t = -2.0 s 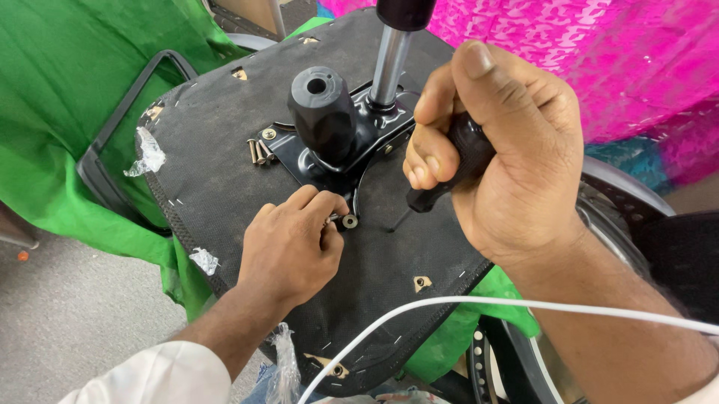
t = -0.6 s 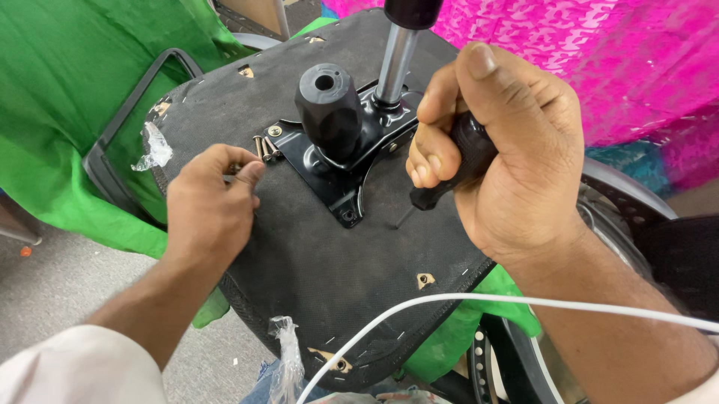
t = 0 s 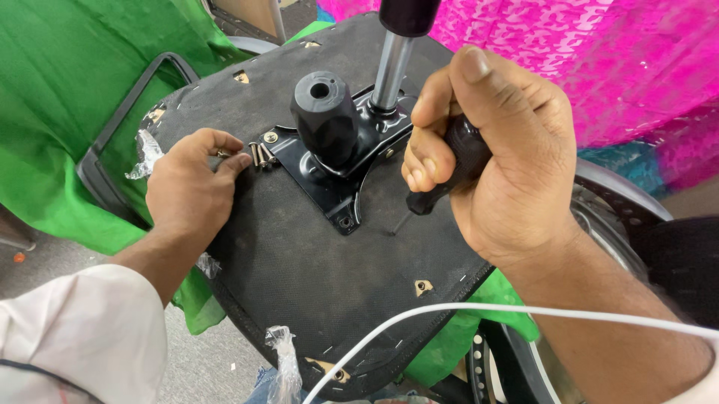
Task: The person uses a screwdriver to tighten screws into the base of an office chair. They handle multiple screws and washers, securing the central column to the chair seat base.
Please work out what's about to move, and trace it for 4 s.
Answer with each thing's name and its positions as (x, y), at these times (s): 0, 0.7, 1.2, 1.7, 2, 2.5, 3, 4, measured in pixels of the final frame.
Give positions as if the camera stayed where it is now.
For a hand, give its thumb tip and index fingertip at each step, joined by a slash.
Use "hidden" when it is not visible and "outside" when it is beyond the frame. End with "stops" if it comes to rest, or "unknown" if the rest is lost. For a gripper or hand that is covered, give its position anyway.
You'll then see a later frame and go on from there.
black-handled screwdriver: (446, 176) (444, 172) (441, 173) (431, 170) (417, 171) (347, 180) (359, 212) (300, 152)
metal screw with washer: (221, 154) (232, 163) (242, 163) (248, 162) (250, 172) (262, 173) hidden hidden
left hand: (247, 158)/(235, 148) (256, 161)/(248, 139) (264, 170)/(259, 149) (237, 162)/(249, 143) (242, 172)/(254, 149) (245, 162)/(256, 140) (269, 170)/(258, 129) (286, 189)/(281, 156)
right hand: (483, 55)/(431, 127) (476, 49)/(427, 124) (479, 53)/(428, 127) (459, 59)/(414, 124) (457, 57)/(413, 130) (380, 98)/(367, 149) (456, 139)/(425, 171) (358, 68)/(352, 122)

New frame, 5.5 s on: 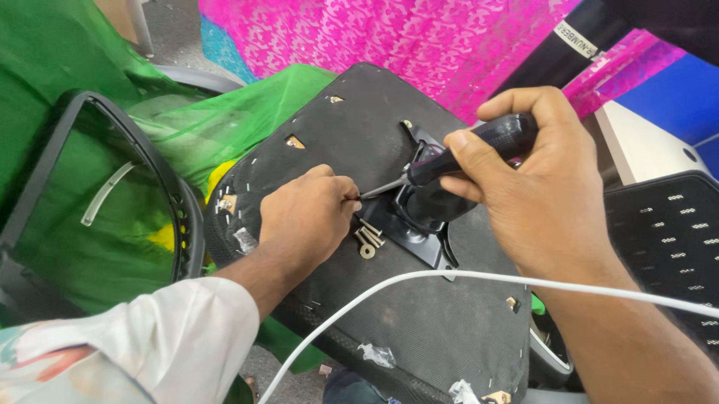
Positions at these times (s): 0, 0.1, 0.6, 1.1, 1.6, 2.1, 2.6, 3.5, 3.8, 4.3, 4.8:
black-handled screwdriver: (455, 157) (454, 155) (449, 144) (441, 131) (439, 136) (437, 139) (437, 139) (437, 139) (435, 137) (415, 131) (422, 140)
right hand: (456, 134)/(481, 117) (453, 135)/(476, 115) (444, 125)/(461, 109) (436, 104)/(452, 104) (434, 119)/(451, 117) outside/(527, 11) (699, 116)/(614, 102) (603, 81)/(527, 110) (439, 96)/(443, 102) (398, 124)/(421, 112) (412, 150)/(404, 132)

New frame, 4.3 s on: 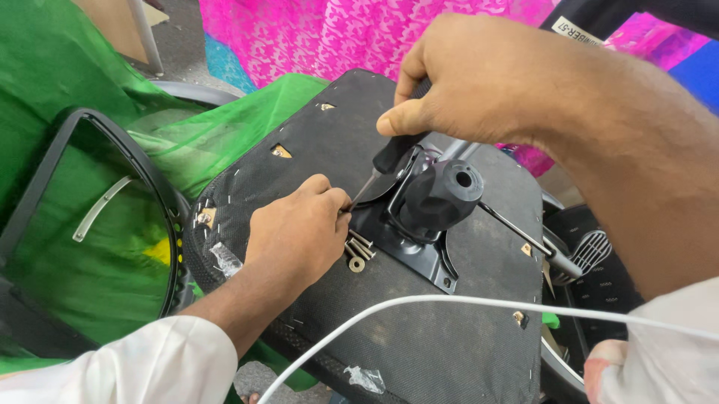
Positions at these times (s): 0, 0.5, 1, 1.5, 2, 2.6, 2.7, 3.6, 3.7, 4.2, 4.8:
black-handled screwdriver: (402, 138) (408, 148) (417, 140) (440, 159) (418, 140) (417, 134) (416, 131) (406, 134) (409, 131) (410, 153) (418, 134)
metal screw with washer: (343, 212) (350, 213) (346, 215) (349, 220) (358, 218) (359, 211) (359, 211) (356, 216) (356, 216) stops
right hand: (384, 131)/(411, 117) (398, 158)/(390, 139) (452, 139)/(405, 130) (492, 32)/(455, 28) (412, 47)/(443, 46) (439, 38)/(428, 57) (433, 10)/(436, 50) (402, 63)/(396, 59) (422, 66)/(409, 41) (382, 75)/(372, 20) (447, 71)/(432, 46)

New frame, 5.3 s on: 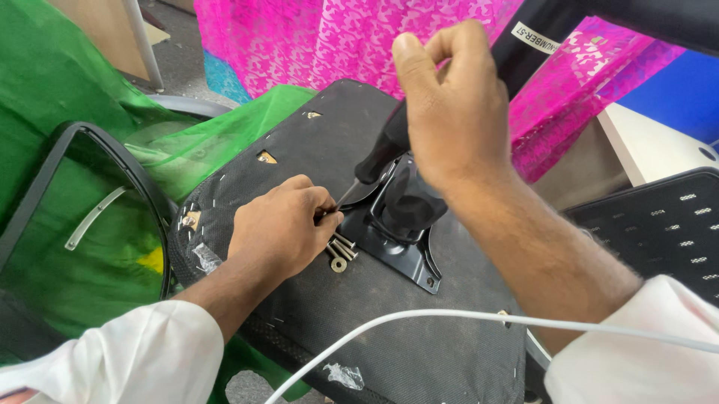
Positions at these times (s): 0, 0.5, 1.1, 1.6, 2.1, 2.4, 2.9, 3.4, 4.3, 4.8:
black-handled screwdriver: (389, 144) (407, 144) (409, 141) (414, 149) (402, 137) (400, 139) (396, 132) (391, 132) (387, 138) (380, 145)
right hand: (407, 47)/(431, 65) (454, 74)/(452, 37) (415, 78)/(444, 68) (451, 102)/(435, 40) (401, 70)/(423, 48) (422, 81)/(416, 28) (406, 71)/(427, 49) (413, 80)/(409, 59) (387, 63)/(421, 49) (399, 62)/(401, 40)

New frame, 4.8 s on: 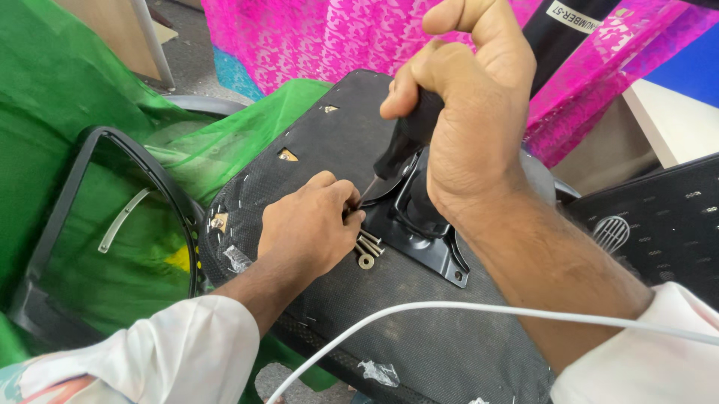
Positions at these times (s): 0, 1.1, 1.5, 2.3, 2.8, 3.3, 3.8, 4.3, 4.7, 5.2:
black-handled screwdriver: (407, 137) (421, 144) (417, 125) (428, 130) (410, 117) (440, 139) (412, 111) (426, 134) (404, 107) (429, 131)
right hand: (426, 49)/(428, 25) (456, 59)/(443, 49) (418, 38)/(437, 48) (463, 30)/(430, 31) (421, 55)/(421, 49) (476, 59)/(450, 43) (429, 10)/(433, 33) (473, 34)/(454, 83) (413, 25)/(412, 49) (471, 51)/(439, 72)

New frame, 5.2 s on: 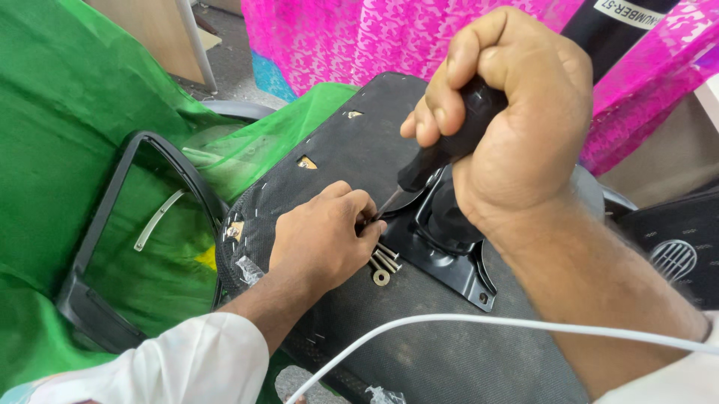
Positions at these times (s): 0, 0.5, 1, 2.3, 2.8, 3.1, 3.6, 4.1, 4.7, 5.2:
black-handled screwdriver: (445, 147) (422, 120) (435, 143) (430, 127) (444, 142) (438, 132) (441, 137) (436, 136) (441, 134) (434, 140)
right hand: (494, 58)/(456, 83) (427, 9)/(433, 43) (468, 38)/(453, 25) (437, 21)/(437, 36) (476, 57)/(477, 26) (465, 49)/(458, 32) (460, 63)/(466, 37) (461, 51)/(444, 54) (495, 57)/(473, 31) (461, 40)/(446, 36)

